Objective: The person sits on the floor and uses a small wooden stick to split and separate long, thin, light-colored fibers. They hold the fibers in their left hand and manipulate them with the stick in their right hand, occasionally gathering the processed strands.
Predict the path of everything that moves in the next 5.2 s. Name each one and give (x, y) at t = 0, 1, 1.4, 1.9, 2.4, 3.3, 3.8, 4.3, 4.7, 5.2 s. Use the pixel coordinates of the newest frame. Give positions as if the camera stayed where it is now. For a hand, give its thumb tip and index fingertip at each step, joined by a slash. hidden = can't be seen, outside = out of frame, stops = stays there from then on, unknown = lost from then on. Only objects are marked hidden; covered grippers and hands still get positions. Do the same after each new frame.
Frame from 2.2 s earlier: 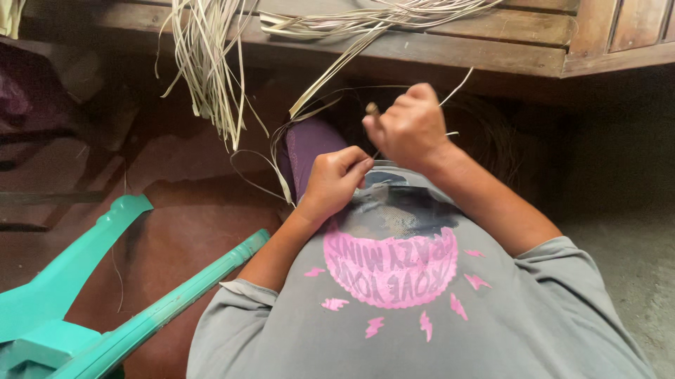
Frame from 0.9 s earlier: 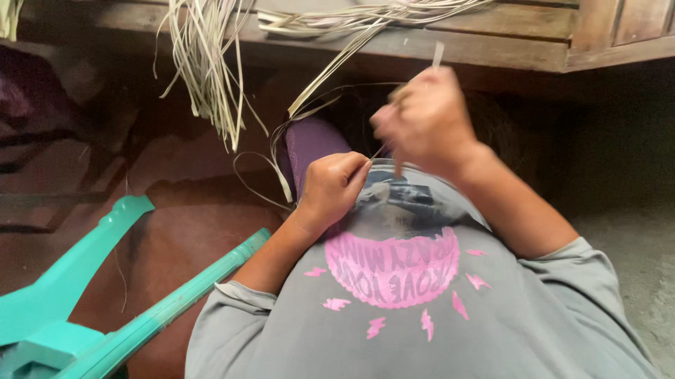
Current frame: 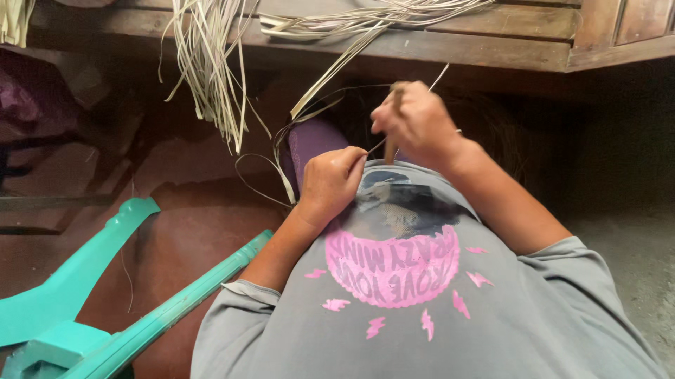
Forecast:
small wooden stick: (392, 126) (435, 58) (403, 125) (411, 126) (425, 113) (421, 128) (416, 132) (414, 132) (416, 131) (458, 98)
long pale split fiber strip: (369, 152) (351, 158) (372, 125) (383, 140) (393, 152) (392, 124) (395, 124) (394, 125) (396, 133) (382, 150)
left hand: (361, 159)/(364, 159) (342, 164)/(343, 173) (370, 140)/(372, 134) (382, 152)/(383, 146) (392, 165)/(392, 158) (391, 127)/(394, 130) (394, 130)/(397, 133) (393, 130)/(397, 132) (393, 137)/(391, 146) (371, 157)/(373, 163)
right hand: (384, 106)/(380, 127) (430, 48)/(434, 64) (372, 126)/(369, 125) (387, 121)/(383, 119) (403, 102)/(399, 100) (395, 120)/(395, 114) (396, 117)/(394, 118) (394, 117)/(394, 118) (401, 117)/(399, 120) (452, 76)/(452, 82)

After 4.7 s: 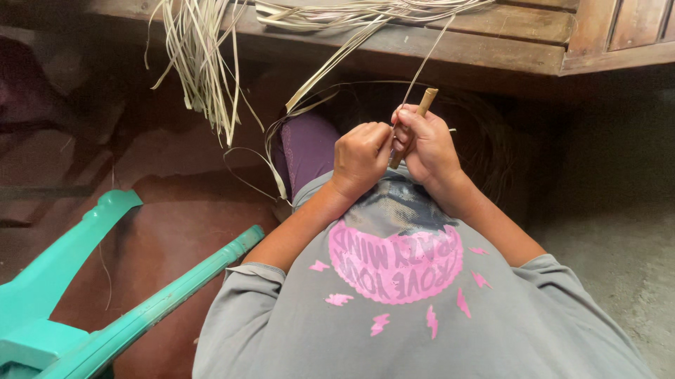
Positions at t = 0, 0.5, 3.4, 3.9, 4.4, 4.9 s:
small wooden stick: (413, 127) (456, 95) (439, 147) (384, 173) (405, 183) (411, 221)
long pale split fiber strip: (393, 128) (379, 145) (290, 161) (375, 125) (221, 179) (356, 69)
left hand: (391, 133)/(388, 142) (368, 153)/(370, 159) (296, 174)/(294, 174) (364, 136)/(355, 138) (119, 185)/(118, 197) (298, 83)/(297, 82)
right hand: (398, 113)/(396, 116) (452, 72)/(451, 79) (423, 156)/(419, 151) (370, 192)/(366, 180) (398, 194)/(412, 195) (401, 238)/(396, 239)

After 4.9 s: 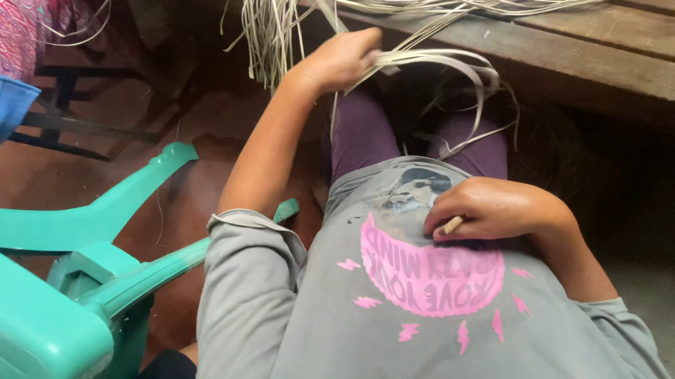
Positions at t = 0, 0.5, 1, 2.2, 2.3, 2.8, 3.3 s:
small wooden stick: (451, 225) (435, 135) hidden (473, 139) stops
long pale split fiber strip: (427, 56) (467, 108) (418, 78) (444, 114) stops
left hand: (363, 62)/(362, 60) (407, 146)/(412, 147) (410, 102)/(410, 99) (434, 141)/(431, 137) (434, 141)/(431, 138) (441, 149)/(439, 144) (440, 143)/(435, 139)
right hand: (436, 241)/(430, 240) (421, 133)/(407, 101) (498, 108)/(486, 90) (442, 133)/(446, 133) (443, 131)/(447, 133) (440, 141)/(442, 144) (442, 134)/(445, 140)

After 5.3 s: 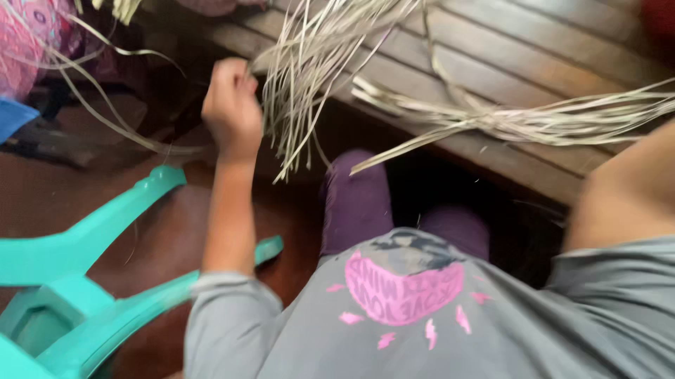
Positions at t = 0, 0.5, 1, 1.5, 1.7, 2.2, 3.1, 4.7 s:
small wooden stick: hidden (353, 85) (309, 127) (475, 117) (495, 108) (534, 129) (462, 153) (569, 209)
long pale split fiber strip: (269, 58) (253, 60) hidden hidden hidden hidden hidden hidden
long pale split fiber strip: hidden hidden hidden (410, 133) (410, 133) (410, 133) (418, 131) (384, 172)
left hand: (250, 82)/(251, 76) (249, 79)/(245, 72) (260, 150)/(247, 124) (328, 108)/(269, 67) (352, 83)/(368, 76) (436, 64)/(440, 62) (413, 137)/(412, 127) (479, 241)/(487, 237)
right hand: outside/(607, 5) (340, 106)/(340, 105) (313, 143)/(319, 131) (473, 128)/(464, 125) (484, 110)/(494, 99) (540, 117)/(531, 108) (467, 141)/(460, 139) (599, 180)/(571, 189)

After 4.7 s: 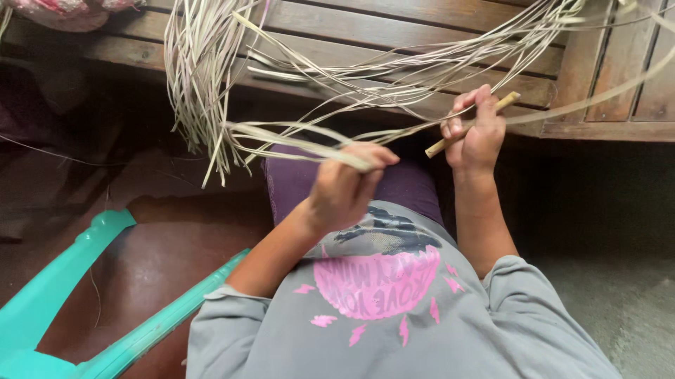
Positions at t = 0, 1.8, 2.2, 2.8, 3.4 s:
small wooden stick: (472, 124) (358, 70) (521, 94) (429, 115) (341, 136)
long pale split fiber strip: (306, 145) hidden (101, 257) (247, 179) (221, 195)
right hand: (487, 88)/(468, 105) (359, 61)/(346, 28) (522, 36)/(529, 38) (330, 174)/(328, 178) (336, 146)/(331, 137)

